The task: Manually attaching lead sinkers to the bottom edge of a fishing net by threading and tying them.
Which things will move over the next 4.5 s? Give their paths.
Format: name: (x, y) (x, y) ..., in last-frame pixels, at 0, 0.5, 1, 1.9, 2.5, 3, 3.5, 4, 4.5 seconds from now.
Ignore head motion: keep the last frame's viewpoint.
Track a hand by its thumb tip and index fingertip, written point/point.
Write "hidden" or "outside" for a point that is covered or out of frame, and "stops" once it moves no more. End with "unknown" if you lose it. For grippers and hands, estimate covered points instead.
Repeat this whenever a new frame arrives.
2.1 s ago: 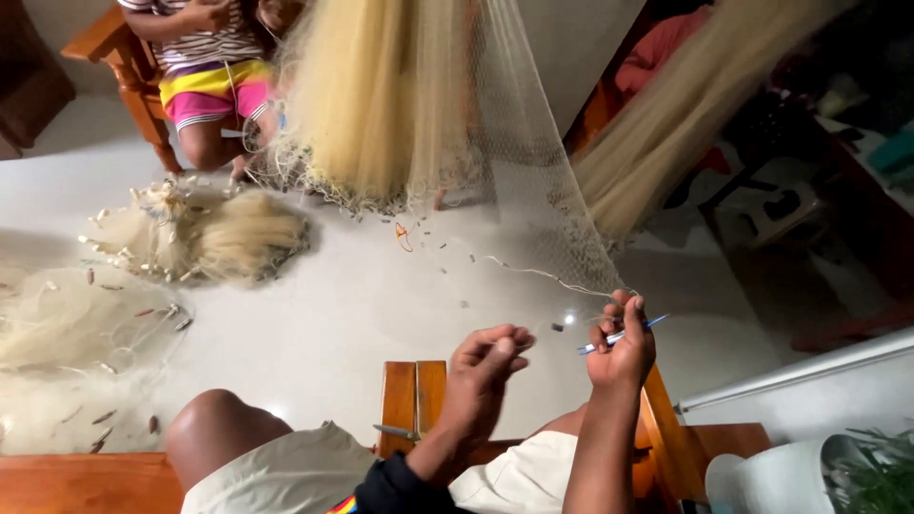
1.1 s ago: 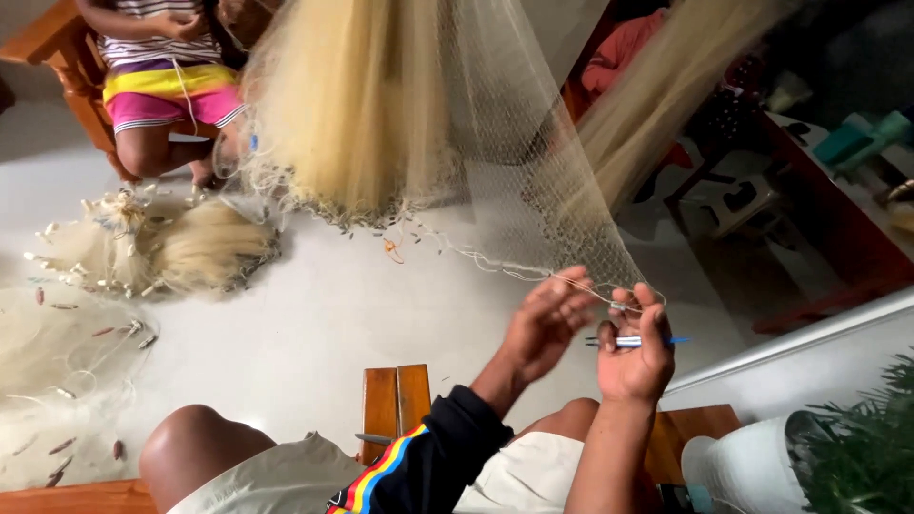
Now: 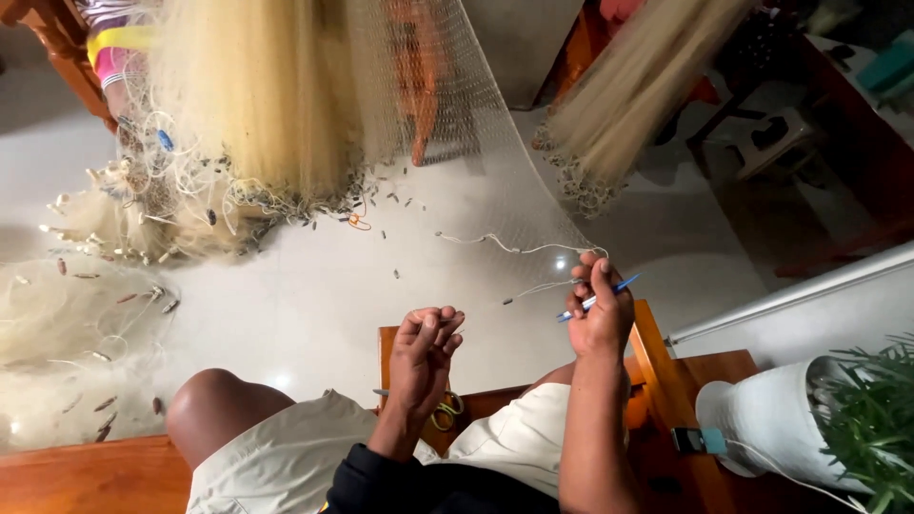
pale yellow fishing net with lead sinkers: (328, 114) (359, 103) (401, 80) (382, 86) (363, 68) (367, 91) (399, 86) (407, 81) (391, 77)
blue netting needle: (598, 298) (565, 314) (612, 307) (583, 300) (716, 296) (745, 286) (835, 263) (807, 254) (784, 249)
left hand: (430, 317)/(433, 314) (517, 336)/(518, 339) (576, 286)/(581, 284) (460, 275)/(458, 275) (410, 188)/(418, 187) (424, 250)/(431, 245) (452, 247)/(458, 246) (461, 231)/(444, 225) (434, 209)/(430, 223)
right hand: (603, 259)/(587, 256) (581, 264)/(542, 277) (612, 280)/(597, 261) (595, 262)/(580, 248) (746, 262)/(726, 240) (791, 249)/(764, 231) (875, 238)/(847, 233) (851, 207)/(829, 193) (821, 196)/(796, 193)

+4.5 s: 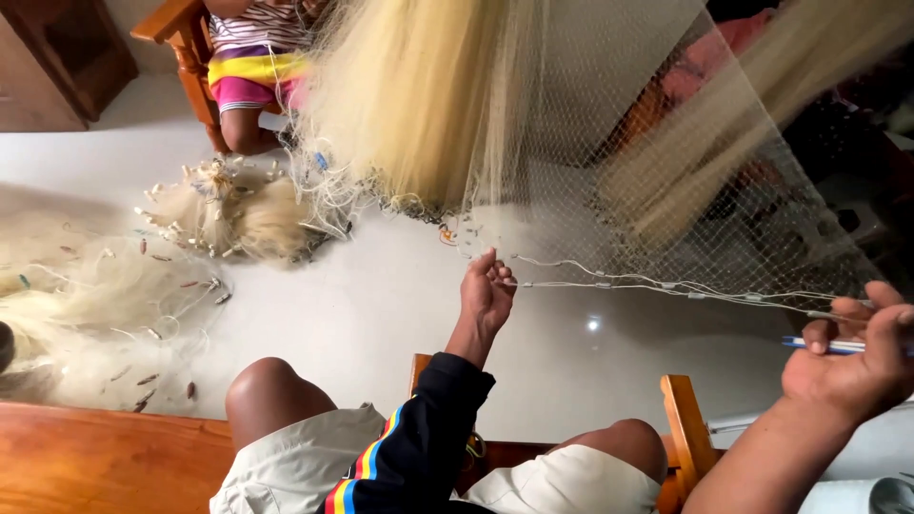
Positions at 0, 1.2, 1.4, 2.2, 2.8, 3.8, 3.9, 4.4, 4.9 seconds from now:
pale yellow fishing net with lead sinkers: (478, 128) (449, 94) (458, 84) (496, 90) (463, 114) (386, 109) (390, 108) (429, 99) (450, 116)
blue netting needle: (857, 347) (767, 303) (789, 302) (796, 320) (601, 354) hidden hidden hidden hidden
green-handled scissors: (470, 443) (470, 443) (470, 443) (470, 443) (470, 443) (449, 436) (449, 436) (474, 387) (522, 307)
left hand: (492, 250)/(486, 263) (441, 313)/(424, 314) (483, 327)/(461, 326) (453, 317)/(440, 327) (404, 305)/(414, 305) (272, 294)/(291, 284) (266, 286)/(287, 272) (335, 296)/(358, 291) (382, 317)/(404, 319)
right hand: (902, 299)/(874, 292) (801, 275)/(783, 262) (826, 272)/(806, 260) (831, 281)/(801, 276) (618, 316)/(601, 316) (478, 457)/(467, 437) (478, 456)/(466, 436) (474, 421)/(472, 404) (514, 317)/(513, 287)

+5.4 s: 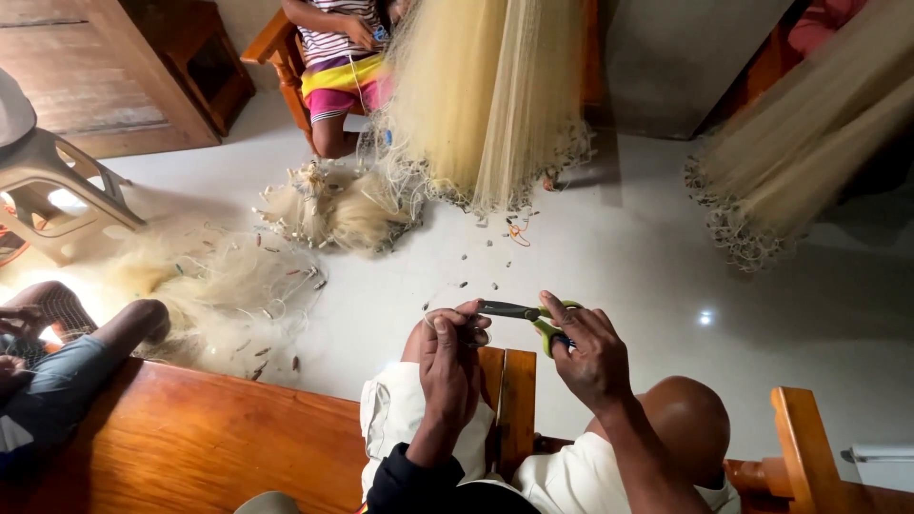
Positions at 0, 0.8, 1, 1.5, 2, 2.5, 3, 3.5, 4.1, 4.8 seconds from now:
pale yellow fishing net with lead sinkers: (486, 114) (439, 109) (434, 110) (441, 113) (472, 111) (476, 114) (468, 109) (448, 99) (468, 97) (512, 77)
blue netting needle: hidden hidden hidden hidden hidden hidden hidden hidden (588, 245) (583, 226)
green-handled scissors: (540, 317) (529, 322) (525, 322) (530, 322) (544, 316) (533, 375) (503, 404) (502, 398) (509, 391) (509, 391)
left hand: (440, 321)/(462, 322) (456, 324)/(455, 327) (460, 325)/(454, 327) (462, 325)/(458, 322) (430, 308)/(428, 313) (239, 265)/(261, 264) (159, 243)/(174, 247) (306, 265)/(315, 271) (517, 270)/(512, 269) (591, 247)/(566, 234)
right hand: (559, 332)/(544, 296) (530, 336)/(532, 302) (528, 335)/(527, 302) (537, 333)/(528, 302) (540, 334)/(543, 297) (556, 401)/(542, 388) (519, 387)/(519, 427) (510, 400)/(513, 388) (586, 215)/(573, 211) (587, 209)/(580, 207)

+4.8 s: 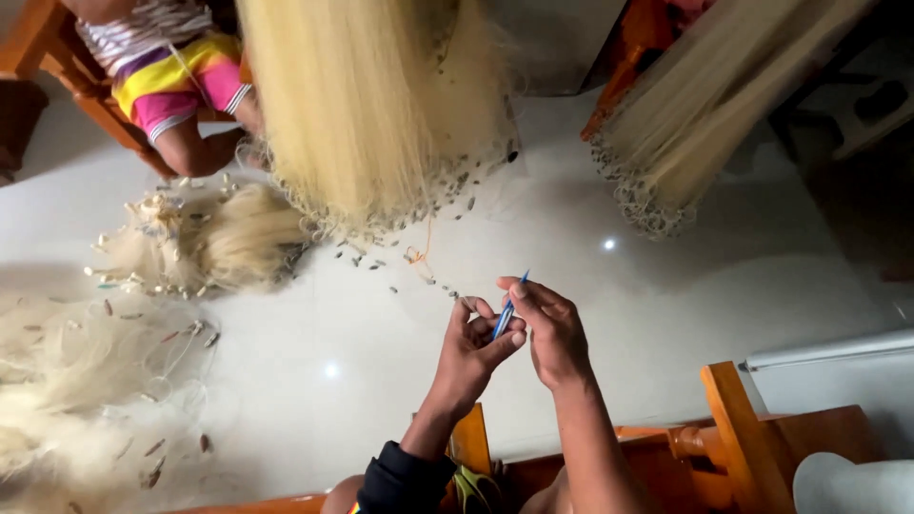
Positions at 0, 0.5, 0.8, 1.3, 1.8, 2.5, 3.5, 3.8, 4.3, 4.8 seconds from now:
pale yellow fishing net with lead sinkers: (378, 121) (373, 130) (354, 124) (315, 147) (293, 159) (315, 163) (338, 183) (317, 193) (281, 206) (272, 213)
blue netting needle: (510, 307) (552, 304) (549, 309) (524, 328) (517, 331) (578, 318) (645, 330) (658, 331) (693, 333) (706, 338)
left hand: (524, 336)/(491, 315) (487, 353)/(448, 338) (464, 358)/(431, 355) (486, 359)/(456, 350) (511, 373)/(471, 364) (503, 382)/(470, 369) (467, 426)/(442, 400) (462, 421)/(435, 398) (446, 422)/(419, 399) (439, 430)/(412, 406)
right hand: (511, 288)/(501, 279) (583, 289)/(568, 268) (588, 289)/(570, 272) (559, 299)/(538, 283) (553, 303)/(532, 283) (622, 299)/(604, 274) (694, 319)/(674, 284) (704, 323)/(686, 285) (749, 331)/(728, 290) (764, 333)/(741, 296)

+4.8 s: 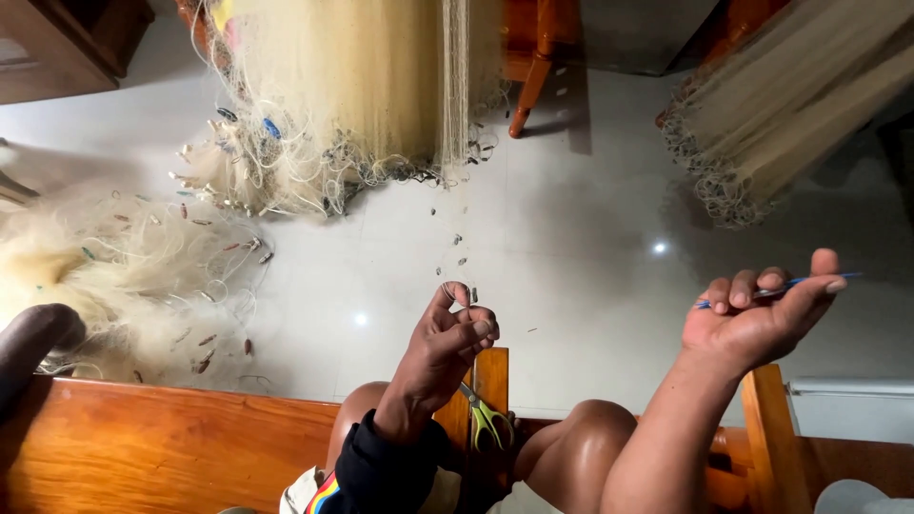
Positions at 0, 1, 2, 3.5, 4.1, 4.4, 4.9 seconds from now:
pale yellow fishing net with lead sinkers: (371, 93) (421, 92) (425, 58) (392, 98) (397, 144) (399, 150) (383, 166)
blue netting needle: (774, 291) (788, 297) (489, 400) (513, 368) (496, 373) (492, 379) (491, 379)
left hand: (486, 328)/(464, 305) (476, 331)/(455, 309) (444, 407)/(414, 377) (402, 364)/(421, 374) (423, 380)/(410, 389) stops
right hand: (843, 286)/(823, 256) (857, 295)/(839, 264) (455, 409)/(443, 404) (465, 363)/(457, 365) (449, 371)/(444, 367) (443, 373)/(441, 367) (442, 374)/(437, 368)

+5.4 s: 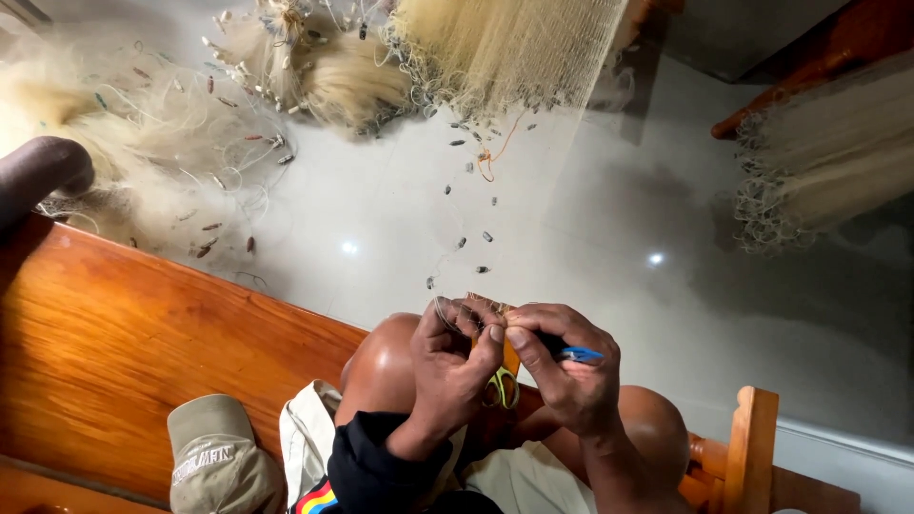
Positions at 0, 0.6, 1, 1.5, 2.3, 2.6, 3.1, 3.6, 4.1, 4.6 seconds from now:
pale yellow fishing net with lead sinkers: (507, 71) (521, 69) (540, 77) (552, 63) (536, 43) (520, 41) (507, 27) (535, 24) (547, 35) (548, 54)
blue netting needle: (574, 353) (558, 327) (547, 331) (554, 328) (575, 301) (546, 341) (501, 487) (548, 331) (607, 369) (637, 414)
left hand: (496, 326)/(470, 339) (504, 330)/(472, 335) (521, 347)/(499, 335) (544, 344)/(523, 324) (561, 340)/(535, 321) (524, 309)/(525, 320) (532, 297)/(508, 301) (514, 316)/(484, 313) (522, 321)/(494, 316) (514, 327)/(488, 327)
right hand: (515, 334)/(513, 324) (559, 315)/(552, 306) (558, 310)/(558, 314) (566, 323)/(578, 323) (531, 360)/(529, 352) (524, 412)/(497, 413) (499, 466)/(498, 469) (555, 345)/(541, 325) (611, 390)/(628, 322) (617, 421)/(598, 397)

